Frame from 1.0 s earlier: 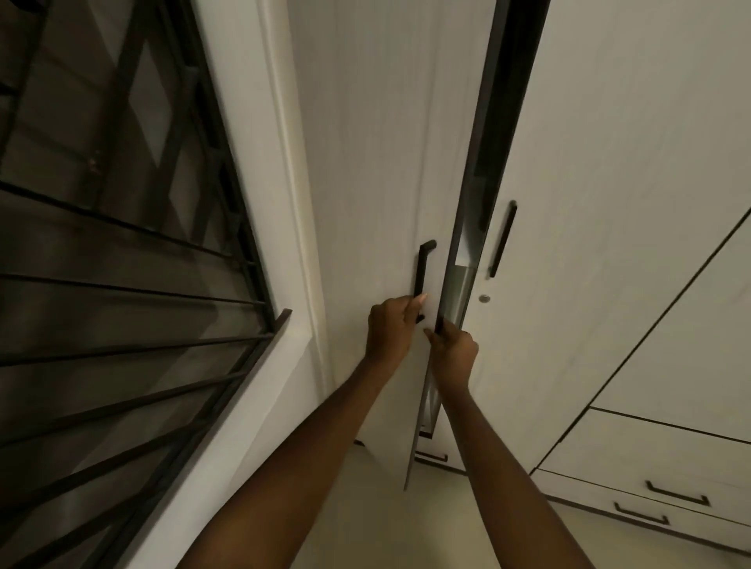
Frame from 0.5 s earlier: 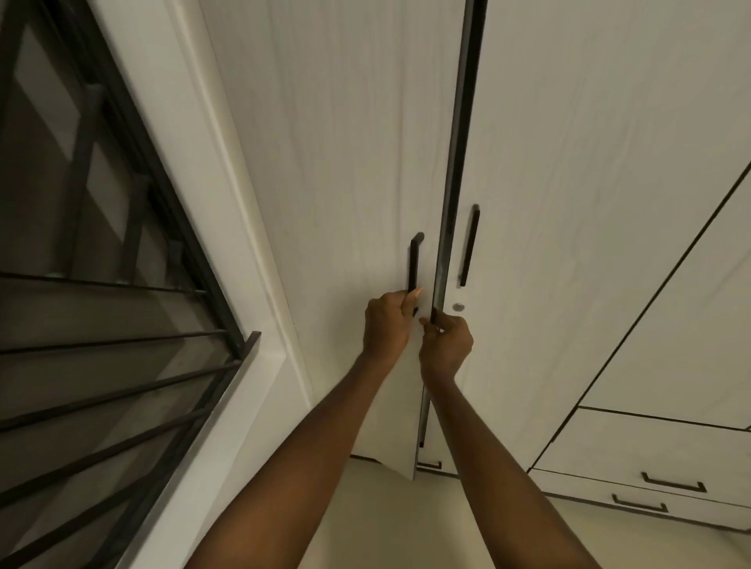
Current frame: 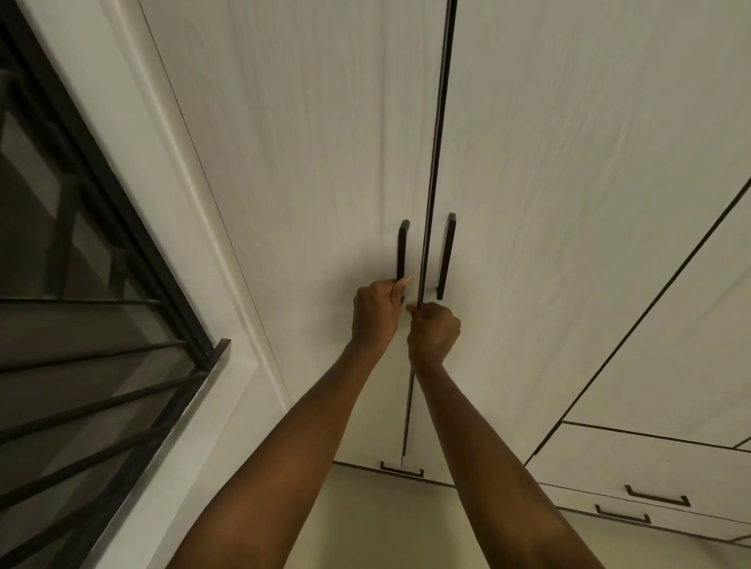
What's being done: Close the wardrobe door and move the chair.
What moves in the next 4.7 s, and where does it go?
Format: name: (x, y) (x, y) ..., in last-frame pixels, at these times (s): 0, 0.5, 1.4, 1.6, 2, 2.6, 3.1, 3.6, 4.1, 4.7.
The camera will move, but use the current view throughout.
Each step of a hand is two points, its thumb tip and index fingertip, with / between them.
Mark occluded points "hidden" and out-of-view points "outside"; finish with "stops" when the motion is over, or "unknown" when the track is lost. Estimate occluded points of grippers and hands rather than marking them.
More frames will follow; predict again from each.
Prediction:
left hand: (404, 276)/(400, 298) (408, 268)/(404, 284) (405, 304)/(393, 290) (391, 332)/(384, 311) (425, 374)/(422, 352) (666, 493)/(668, 466) outside outside outside outside
right hand: (413, 305)/(412, 311) (414, 295)/(414, 311) (434, 319)/(432, 327) (445, 333)/(455, 339) (482, 399)/(508, 397) outside outside outside outside outside

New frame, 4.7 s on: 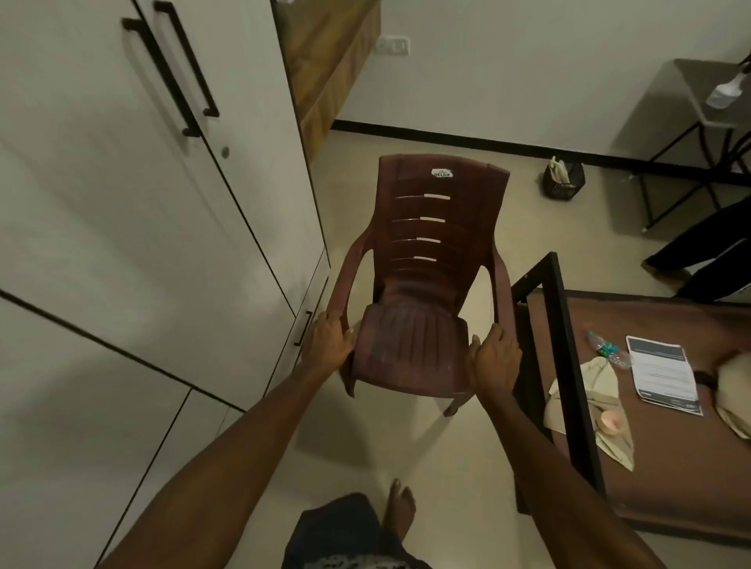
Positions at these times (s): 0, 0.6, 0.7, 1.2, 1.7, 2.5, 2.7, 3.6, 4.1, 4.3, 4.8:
maroon plastic armchair: (420, 293) (421, 297) (421, 300) (420, 303) (421, 271) (424, 218) (425, 208) (430, 161) (431, 141) (433, 136) (434, 133)
left hand: (351, 329)/(338, 313) (357, 280)/(343, 269) (353, 291)/(336, 283) (348, 307)/(343, 303) (361, 262)/(354, 261) (370, 191)/(361, 192) (373, 176)/(365, 177) (387, 114)/(380, 116) (392, 92)/(384, 94) (394, 90)/(386, 92) (395, 88)/(387, 89)
right hand: (474, 341)/(491, 336) (478, 294)/(497, 290) (485, 309)/(512, 310) (491, 325)/(506, 328) unknown

